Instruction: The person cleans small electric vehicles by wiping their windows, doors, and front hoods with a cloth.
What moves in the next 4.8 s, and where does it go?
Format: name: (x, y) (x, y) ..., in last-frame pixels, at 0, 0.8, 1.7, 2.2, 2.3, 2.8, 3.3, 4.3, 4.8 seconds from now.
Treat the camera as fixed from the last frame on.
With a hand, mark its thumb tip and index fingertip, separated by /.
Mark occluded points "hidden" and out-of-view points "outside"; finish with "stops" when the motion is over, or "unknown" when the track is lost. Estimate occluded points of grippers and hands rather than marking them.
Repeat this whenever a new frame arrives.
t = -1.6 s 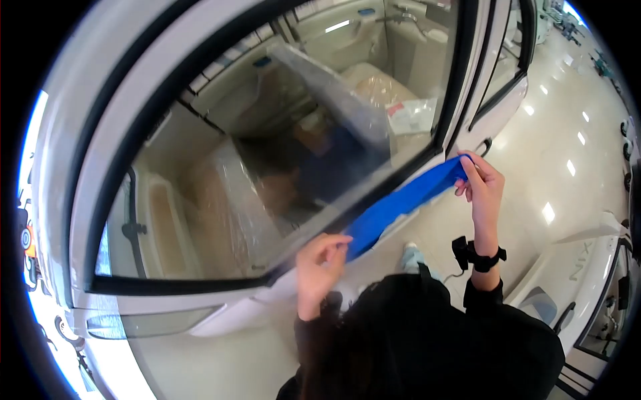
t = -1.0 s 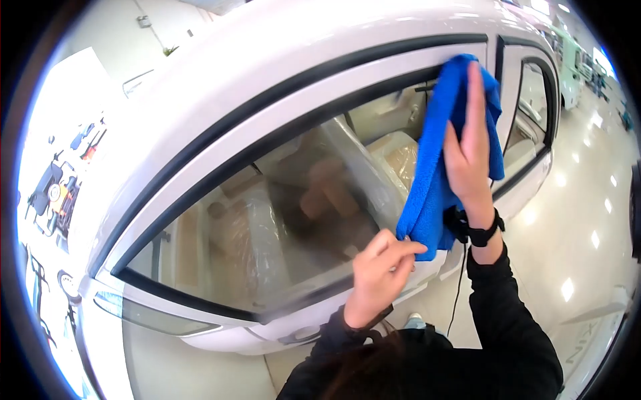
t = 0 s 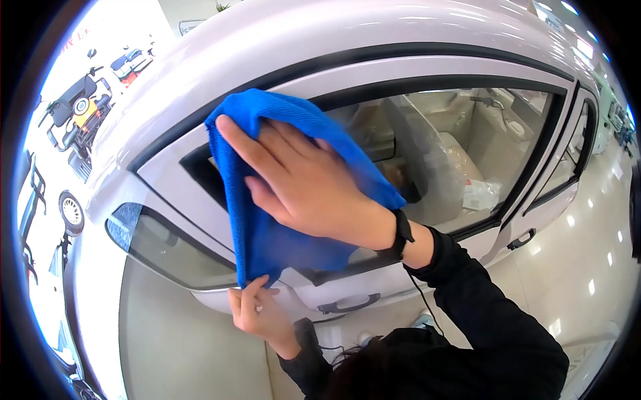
blue microfiber cloth: (280, 180) (269, 203) (515, 163) (451, 201) (426, 201) (294, 225) (310, 236) (478, 193) (420, 199)
left hand: (253, 288)/(263, 280) (236, 290)/(242, 282) (463, 190)/(478, 178) (389, 222)/(399, 214) (353, 228)/(361, 219) (235, 283)/(235, 271) (281, 278)/(258, 272) (457, 210)/(460, 198) (383, 229)/(360, 196)
right hand: (256, 181)/(225, 120) (243, 214)/(211, 181) (516, 152)/(531, 130) (458, 195)/(479, 169) (436, 194)/(456, 163) (299, 214)/(281, 185) (319, 243)/(291, 224) (494, 196)/(517, 170) (438, 204)/(471, 169)

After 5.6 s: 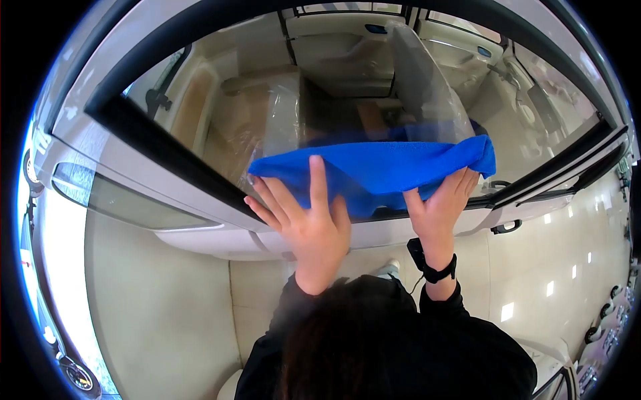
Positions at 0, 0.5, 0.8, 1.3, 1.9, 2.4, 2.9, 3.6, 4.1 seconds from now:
blue microfiber cloth: (373, 170) (481, 168) (505, 171) (428, 180) (330, 208) (458, 206) (464, 187) (341, 196) (281, 214)
left hand: (331, 197)/(316, 154) (450, 182)/(462, 146) (488, 184)/(493, 156) (389, 188)/(355, 167) (309, 235)/(294, 218) (417, 235)/(419, 210) (404, 231)/(403, 209) (314, 248)/(300, 224) (263, 256)/(243, 244)
right hand: (402, 177)/(457, 145) (494, 173)/(535, 155) (507, 183)/(542, 167) (453, 184)/(496, 160) (333, 220)/(325, 203) (465, 205)/(484, 193) (467, 184)/(499, 156) (344, 192)/(354, 155) (273, 225)/(266, 190)

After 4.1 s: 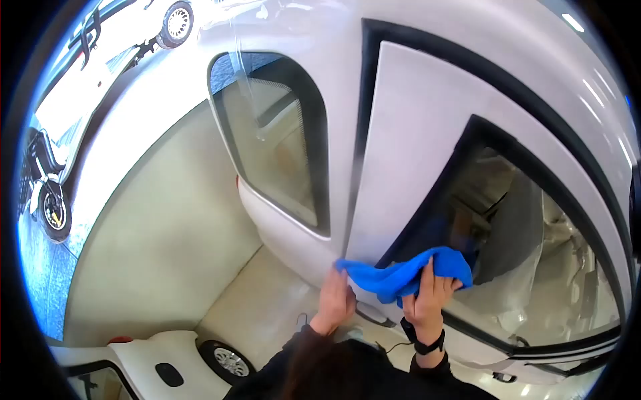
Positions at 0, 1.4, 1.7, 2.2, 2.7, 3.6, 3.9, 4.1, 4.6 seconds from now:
blue microfiber cloth: (405, 275) (285, 199) (290, 160) (266, 189) (267, 221) outside outside outside outside
left hand: (346, 288)/(343, 270) (269, 192)/(246, 176) (266, 143)/(234, 125) (276, 169)/(254, 150) (265, 219)/(256, 199) outside outside outside outside
right hand: (400, 282)/(424, 255) (292, 208)/(293, 192) (291, 170)/(293, 146) (275, 213)/(275, 202) (266, 245)/(272, 237) outside outside outside outside

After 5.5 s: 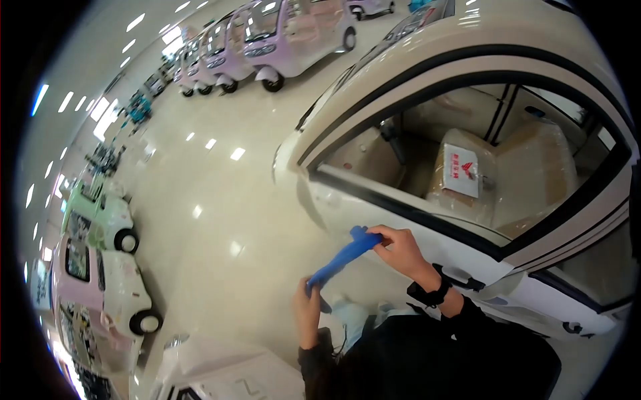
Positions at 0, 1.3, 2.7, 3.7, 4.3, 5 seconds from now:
blue microfiber cloth: (344, 258) (297, 162) hidden hidden hidden hidden
left hand: (317, 283)/(313, 276) (269, 183)/(267, 191) (624, 225)/(619, 233) unknown
right hand: (375, 245)/(368, 233) (285, 157)/(286, 148) unknown

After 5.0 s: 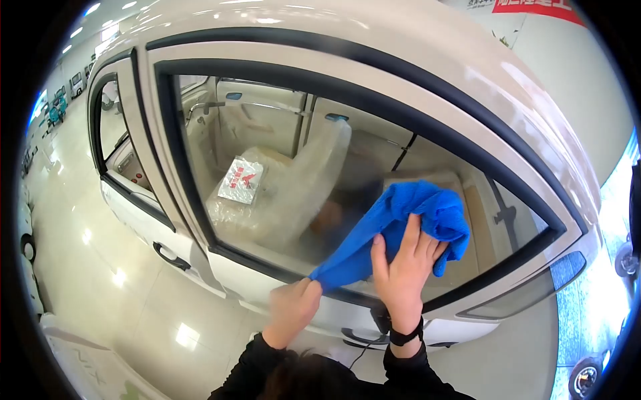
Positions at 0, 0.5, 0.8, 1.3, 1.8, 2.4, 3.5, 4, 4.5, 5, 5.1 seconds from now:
blue microfiber cloth: (396, 225) (222, 169) (217, 171) (420, 248) (432, 279) (278, 173) (459, 252) (369, 274) (253, 206) (264, 226) (302, 228)
left hand: (315, 290)/(311, 295) (210, 248)/(207, 251) (194, 248)/(191, 256) (327, 260)/(319, 264) (356, 290)/(353, 291) (218, 254)/(212, 265) (421, 279)/(441, 256) (331, 278)/(339, 266) (233, 213)/(211, 178) (247, 234)/(226, 201) (285, 232)/(264, 195)
right hand: (376, 237)/(405, 209) (197, 184)/(189, 160) (194, 193)/(189, 156) (388, 251)/(438, 240) (414, 279)/(472, 279) (239, 191)/(256, 148) (456, 276)/(485, 260) (386, 303)/(404, 288) (282, 254)/(288, 222) (292, 291)/(303, 246) (329, 296)/(345, 250)

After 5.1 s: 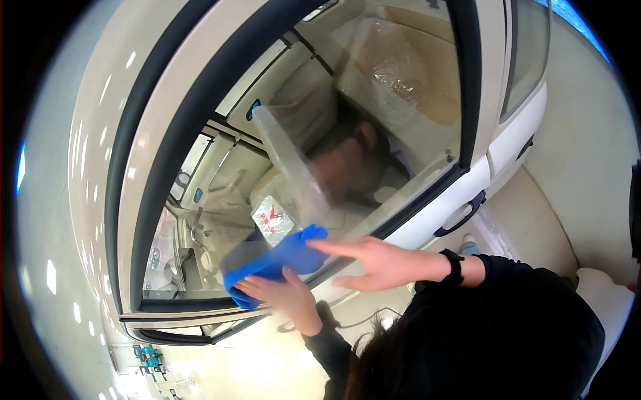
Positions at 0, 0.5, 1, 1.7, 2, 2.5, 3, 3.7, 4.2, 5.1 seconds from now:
blue microfiber cloth: (275, 263) (393, 163) (333, 234) (313, 275) (361, 243) (485, 184) (552, 187) (572, 128) (560, 108) (547, 67)
left hand: (283, 266)/(241, 271) (395, 171)/(361, 159) (335, 235)/(297, 232) (321, 272)/(295, 276) (373, 232)/(349, 230) (478, 190)/(473, 160) (540, 197)/(542, 178) (569, 145)/(564, 124) (540, 115)/(537, 99) (537, 86)/(535, 88)
right hand: (341, 285)/(310, 245) (465, 168)/(451, 138) (400, 239)/(378, 209) (354, 287)/(338, 268) (402, 260)/(394, 242) (517, 229)/(515, 214) (570, 200)/(569, 201) (575, 126)/(575, 120) (578, 112)/(565, 96) (556, 56)/(548, 57)

